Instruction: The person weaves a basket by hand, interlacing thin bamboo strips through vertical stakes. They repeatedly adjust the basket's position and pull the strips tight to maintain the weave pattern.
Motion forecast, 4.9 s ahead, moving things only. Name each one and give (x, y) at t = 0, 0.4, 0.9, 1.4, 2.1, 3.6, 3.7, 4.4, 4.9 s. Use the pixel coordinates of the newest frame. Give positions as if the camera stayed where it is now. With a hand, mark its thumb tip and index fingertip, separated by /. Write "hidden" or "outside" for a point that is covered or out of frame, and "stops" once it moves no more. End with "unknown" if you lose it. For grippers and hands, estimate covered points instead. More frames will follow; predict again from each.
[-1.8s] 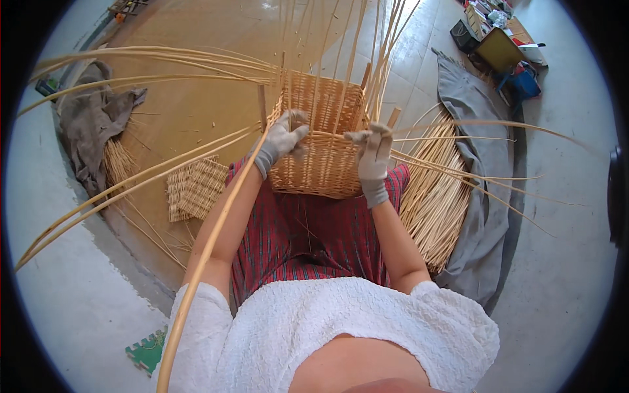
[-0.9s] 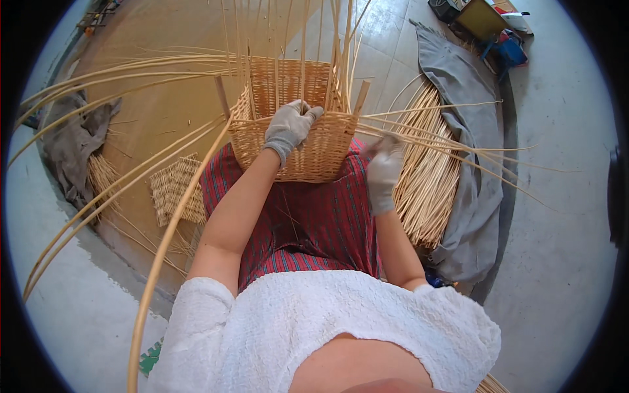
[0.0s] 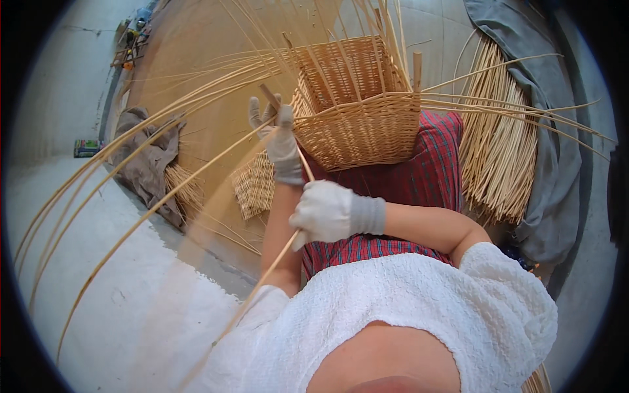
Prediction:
woven wicker basket: (354, 110) (346, 107) (348, 108) (352, 111) (358, 109) (353, 101) (343, 101) (352, 100) (361, 98)
thin bamboo strip: (280, 255) (438, 47) (322, 44) (325, 23) (329, 17) (315, 120) (247, 129) hidden hidden
thin bamboo strip: hidden (250, 243) (250, 243) (250, 243) (250, 243) (250, 243) (250, 243) (250, 243) (415, 118)
left hand: (285, 112)/(261, 101) (303, 115)/(294, 105) (321, 113)/(302, 109) (313, 106)/(299, 106) (348, 92)/(349, 100) (397, 105)/(386, 81) (381, 100)/(376, 81) (388, 91)/(381, 69) (312, 120)/(298, 106)
right hand: (306, 229)/(314, 221) (387, 90)/(379, 87) (343, 95)/(337, 84) (330, 59)/(321, 40) (345, 43)/(332, 19) (365, 128)/(355, 108) (374, 97)/(372, 75) (401, 71)/(419, 64) (293, 139)/(274, 130)

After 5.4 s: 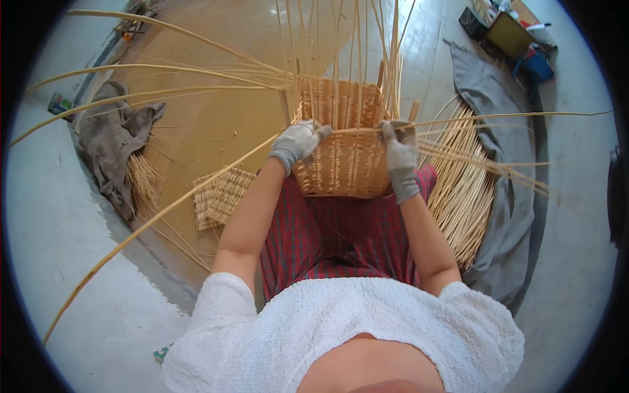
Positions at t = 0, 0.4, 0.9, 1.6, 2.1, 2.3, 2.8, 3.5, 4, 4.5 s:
thin bamboo strip: (491, 116) (397, 42) (478, 135) (481, 129) (481, 129) (481, 129) (481, 129) (481, 129) hidden hidden
thin bamboo strip: (143, 228) (143, 228) (143, 228) (143, 228) (252, 231) (335, 130) (287, 17) (400, 50) (479, 131) (479, 121)
left hand: (326, 125)/(317, 131) (330, 124)/(322, 135) (337, 101)/(323, 95) (358, 135)/(356, 128) (265, 97)/(293, 114) (267, 94)/(294, 113) (309, 128)/(298, 123) (349, 128)/(344, 132) (358, 130)/(351, 100) (379, 148)/(380, 131)
right hand: (385, 122)/(390, 119) (388, 108)/(384, 84) (420, 126)/(422, 124) (385, 160)/(382, 157) (292, 199)/(298, 195) (365, 129)/(362, 133) (309, 71)/(309, 52) (393, 109)/(396, 97) (435, 132)/(431, 127) (415, 143)/(423, 136)

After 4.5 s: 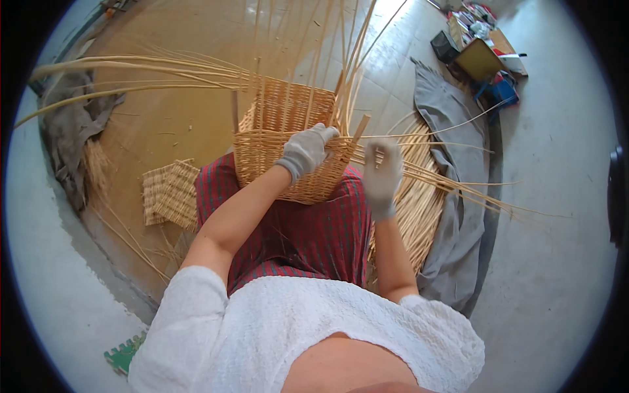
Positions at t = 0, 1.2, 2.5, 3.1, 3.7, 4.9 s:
woven wicker basket: (290, 140) (378, 153) (281, 149) (286, 144) (303, 151) (287, 156)
left hand: (329, 152)/(331, 136) (385, 262)/(407, 215) (235, 137)/(223, 117) (256, 126)/(247, 124) (270, 154)/(263, 148) (267, 152)/(247, 128)
right hand: (365, 149)/(374, 143) (452, 192)/(440, 175) (316, 113)/(327, 103) (311, 146)/(302, 148) (185, 278)/(151, 269) (290, 129)/(283, 123)

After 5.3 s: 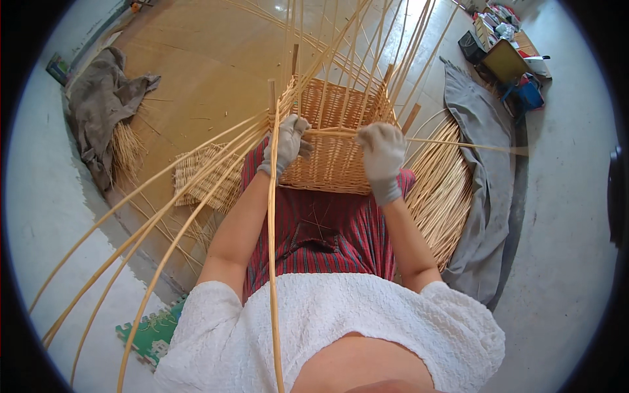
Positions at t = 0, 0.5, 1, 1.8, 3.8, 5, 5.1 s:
thin bamboo strip: (442, 142) (347, 37) (485, 113) (487, 122) (289, 124) hidden hidden
thin bamboo strip: hidden hidden hidden hidden hidden (219, 250) (223, 296)
left hand: (308, 120)/(309, 127) (309, 122)/(307, 128) (309, 114)/(305, 121) (347, 118)/(337, 132) (337, 108)/(345, 104) (257, 168)/(255, 158) (262, 179)/(258, 161)
right hand: (365, 135)/(364, 124) (338, 79)/(341, 53) (385, 122)/(382, 116) (411, 118)/(410, 108) (386, 118)/(385, 106) (279, 214)/(266, 191) (249, 257)/(231, 230)

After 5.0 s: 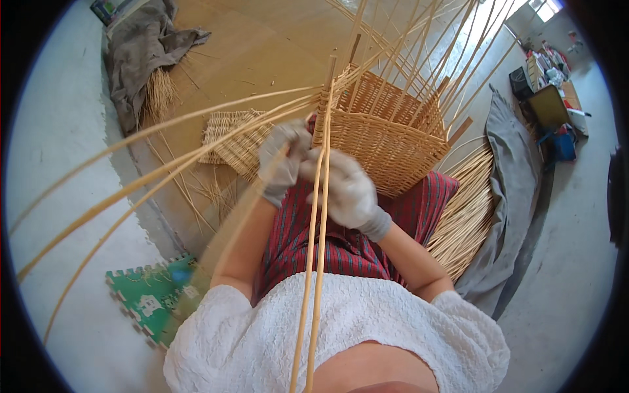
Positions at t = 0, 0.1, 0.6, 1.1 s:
thin bamboo strip: (241, 216) (235, 266) (433, 96) (478, 180)
left hand: (304, 141)/(304, 131) (307, 153)/(307, 134) (269, 114)/(288, 103) (350, 116)/(325, 117)
right hand: (318, 193)/(312, 166) (276, 230)/(265, 197) (418, 131)/(404, 133) (411, 136)/(412, 128)

